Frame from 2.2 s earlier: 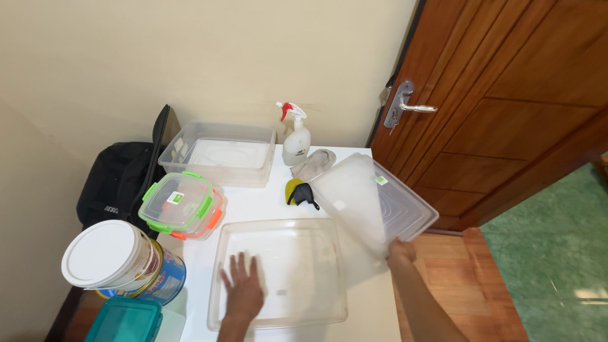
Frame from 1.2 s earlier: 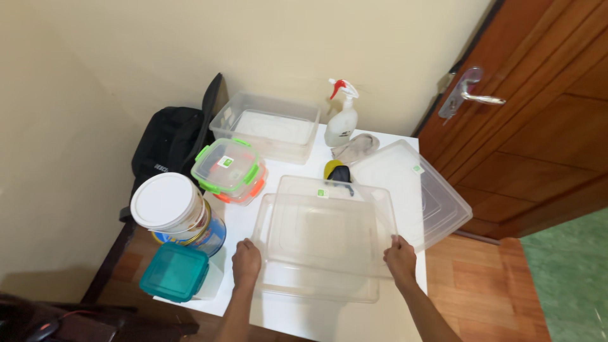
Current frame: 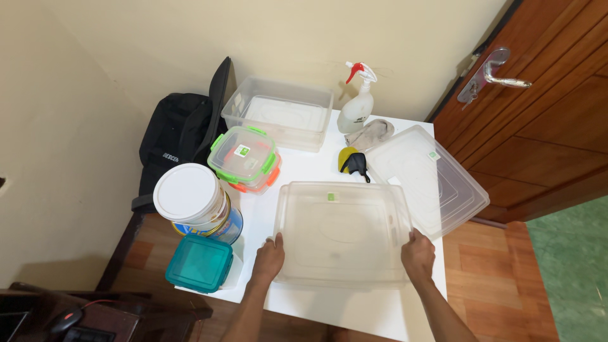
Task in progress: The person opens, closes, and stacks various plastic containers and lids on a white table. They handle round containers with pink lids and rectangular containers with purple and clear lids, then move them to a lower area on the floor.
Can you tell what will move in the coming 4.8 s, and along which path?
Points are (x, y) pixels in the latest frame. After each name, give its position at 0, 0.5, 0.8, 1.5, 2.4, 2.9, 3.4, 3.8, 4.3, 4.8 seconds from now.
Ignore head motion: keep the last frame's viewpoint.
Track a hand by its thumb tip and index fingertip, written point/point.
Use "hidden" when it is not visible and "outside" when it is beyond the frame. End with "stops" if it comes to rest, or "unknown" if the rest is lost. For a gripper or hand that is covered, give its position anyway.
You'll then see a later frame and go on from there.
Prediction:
clear rectangular lid with small green sticker: (343, 232) (337, 233) (338, 233) (340, 237) (337, 237) (339, 239) (338, 237) (332, 236) (332, 240) (327, 230)
shallow clear rectangular container: (341, 238) (341, 238) (341, 238) (341, 238) (341, 238) (339, 242) (337, 241) (332, 239) (332, 244) (326, 234)
left hand: (279, 236)/(270, 242) (278, 237)/(276, 243) (279, 236)/(275, 239) (286, 249)/(278, 242) (304, 213)/(290, 186) (304, 214)/(289, 187) (304, 213)/(292, 184) (340, 213)/(333, 185) (344, 219)/(338, 194) (379, 246)/(365, 224)
right hand: (410, 234)/(408, 231) (401, 237)/(404, 235) (400, 239)/(401, 235) (404, 241)/(405, 233) (313, 202)/(318, 178) (356, 178)/(363, 188) (363, 185)/(366, 179) (355, 198)/(359, 178) (383, 209)/(395, 196) (392, 228)/(393, 219)

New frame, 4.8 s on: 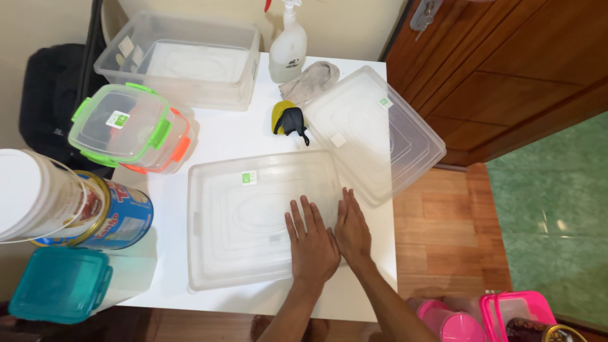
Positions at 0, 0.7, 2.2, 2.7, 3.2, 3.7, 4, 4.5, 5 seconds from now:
clear rectangular lid with small green sticker: (264, 218) (286, 210) (295, 227) (294, 224) (288, 224) (288, 216) stops
shallow clear rectangular container: (264, 222) (276, 222) (267, 229) (282, 232) (285, 231) (288, 222) (293, 220) stops
clear rectangular lid with green and white sticker: (373, 133) (373, 133) (373, 133) (373, 133) (374, 148) (392, 143) (410, 129) (372, 123) (371, 127)
clear rectangular lid with teal sticker: (372, 136) (372, 136) (372, 136) (372, 136) (372, 151) (390, 146) (409, 132) (371, 126) (369, 131)
clear rectangular plastic container: (181, 60) (181, 60) (181, 60) (181, 60) (181, 60) (181, 60) (181, 60) (180, 70) (165, 40)
left hand: (329, 230)/(310, 205) (232, 243)/(220, 225) (213, 228)/(181, 208) (205, 223)/(199, 233) (201, 231)/(207, 236) (204, 226)/(210, 234) (208, 209)/(199, 193) (226, 93)/(229, 111) (206, 72)/(214, 89)
right hand: (344, 205)/(346, 193) (266, 260)/(269, 224) (184, 194)/(188, 165) (301, 187)/(305, 172) (398, 187)/(400, 199) (423, 177)/(418, 176) (446, 178)/(445, 176) (416, 177)/(408, 176) (407, 177)/(397, 172)

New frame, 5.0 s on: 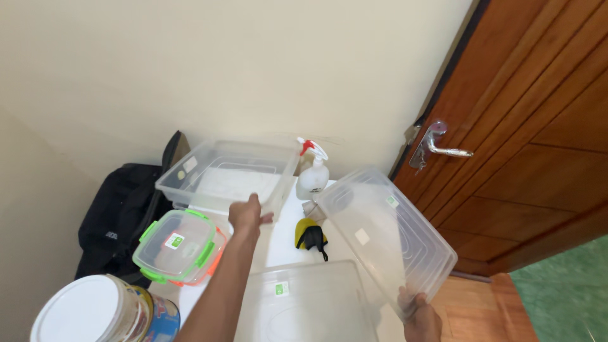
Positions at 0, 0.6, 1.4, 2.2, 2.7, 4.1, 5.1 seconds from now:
clear rectangular lid with green and white sticker: (388, 237) (409, 226) (397, 258) outside outside outside outside
clear rectangular lid with teal sticker: (387, 240) (408, 225) (396, 252) (300, 339) (362, 234) (371, 226) (376, 227)
clear rectangular plastic container: (231, 177) (281, 248) outside outside outside outside outside
left hand: (255, 196)/(259, 208) (210, 293)/(208, 292) (207, 313)/(201, 304) outside outside outside/(188, 318) (218, 341)/(212, 319)
right hand: (424, 292)/(414, 284) (443, 290)/(433, 284) (467, 318)/(459, 310) (373, 310)/(374, 311) (444, 271)/(426, 281) (385, 272)/(388, 266) (362, 290)/(368, 281)

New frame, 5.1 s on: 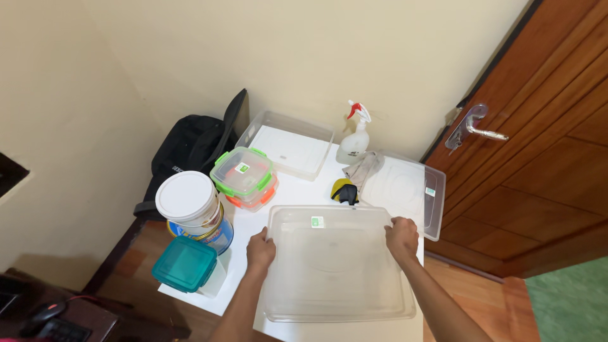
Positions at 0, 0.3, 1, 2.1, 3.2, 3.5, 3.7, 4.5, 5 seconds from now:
clear rectangular lid with green and white sticker: (334, 258) (335, 257) (336, 257) (339, 256) (338, 244) (337, 246) (340, 249) stops
clear rectangular plastic container: (335, 263) (337, 262) (338, 263) (338, 263) (339, 251) (337, 254) stops
left hand: (269, 242)/(264, 228) (269, 242)/(264, 228) (275, 251)/(269, 234) (280, 206)/(271, 220) (303, 209)/(292, 189) (304, 208)/(294, 190) (306, 209)/(296, 192) (301, 201)/(293, 189) (300, 202)/(289, 184)
right hand: (388, 226)/(394, 221) (389, 226)/(391, 222) (396, 224)/(399, 222) (393, 223)/(391, 222) (299, 187)/(305, 201) (326, 188)/(334, 202) (336, 189)/(345, 202) (391, 195)/(391, 213) (397, 206)/(396, 222)

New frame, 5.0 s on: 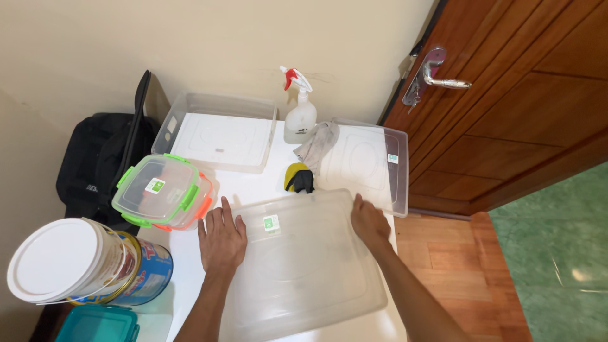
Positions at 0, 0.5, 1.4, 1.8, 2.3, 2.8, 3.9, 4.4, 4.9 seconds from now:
clear rectangular lid with green and white sticker: (303, 263) (291, 264) (299, 248) (303, 250) (307, 249) (313, 248) (310, 251) (311, 245) (311, 245)
clear rectangular plastic container: (303, 269) (291, 270) (299, 253) (302, 255) (308, 254) (314, 253) (312, 256) (312, 251) (312, 251)
clear rectangular container with handle slots: (217, 133) (217, 133) (217, 133) (217, 133) (217, 133) (217, 133) (217, 133) (218, 137) (203, 101)
left hand: (240, 218)/(222, 198) (238, 242)/(216, 222) (222, 274)/(212, 284) (219, 286)/(223, 300) (215, 284)/(227, 299) (215, 284)/(228, 298) (213, 205)/(223, 223) (224, 229)/(215, 229) (200, 222)/(194, 217)
right hand: (359, 196)/(361, 211) (374, 228)/(372, 245) (397, 284)/(387, 291) (335, 286)/(351, 269) outside/(240, 312) outside/(229, 325) (246, 195)/(262, 203) (256, 164)/(273, 164) (257, 110)/(266, 108)

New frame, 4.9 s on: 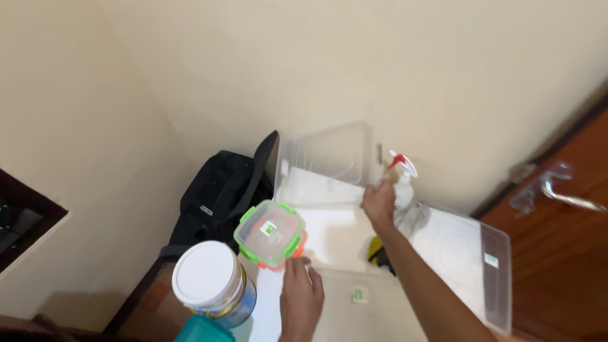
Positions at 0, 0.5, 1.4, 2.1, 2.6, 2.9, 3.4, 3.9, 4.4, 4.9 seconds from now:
clear rectangular lid with teal sticker: (461, 264) (461, 264) (460, 261) (477, 240) (421, 293) (398, 314) (387, 319) (387, 326) (386, 331) (388, 331)
clear rectangular container with handle slots: (328, 166) (396, 254) outside outside outside outside outside outside outside outside
left hand: (311, 272)/(307, 265) (290, 235)/(290, 235) (318, 306)/(308, 280) (331, 255)/(334, 248) (315, 261)/(315, 260) (307, 336)/outside (302, 292)/(294, 293) (304, 323)/(296, 289) (303, 260)/(299, 270) (303, 260)/(305, 276)
right hand: (371, 184)/(378, 183) (508, 301)/(493, 290) (509, 314)/(505, 312) (569, 302)/(551, 294) (564, 312)/(548, 308) (488, 279)/(486, 281) (451, 265)/(453, 258) (456, 276)/(457, 270) (432, 269)/(431, 248) (322, 248)/(334, 258)

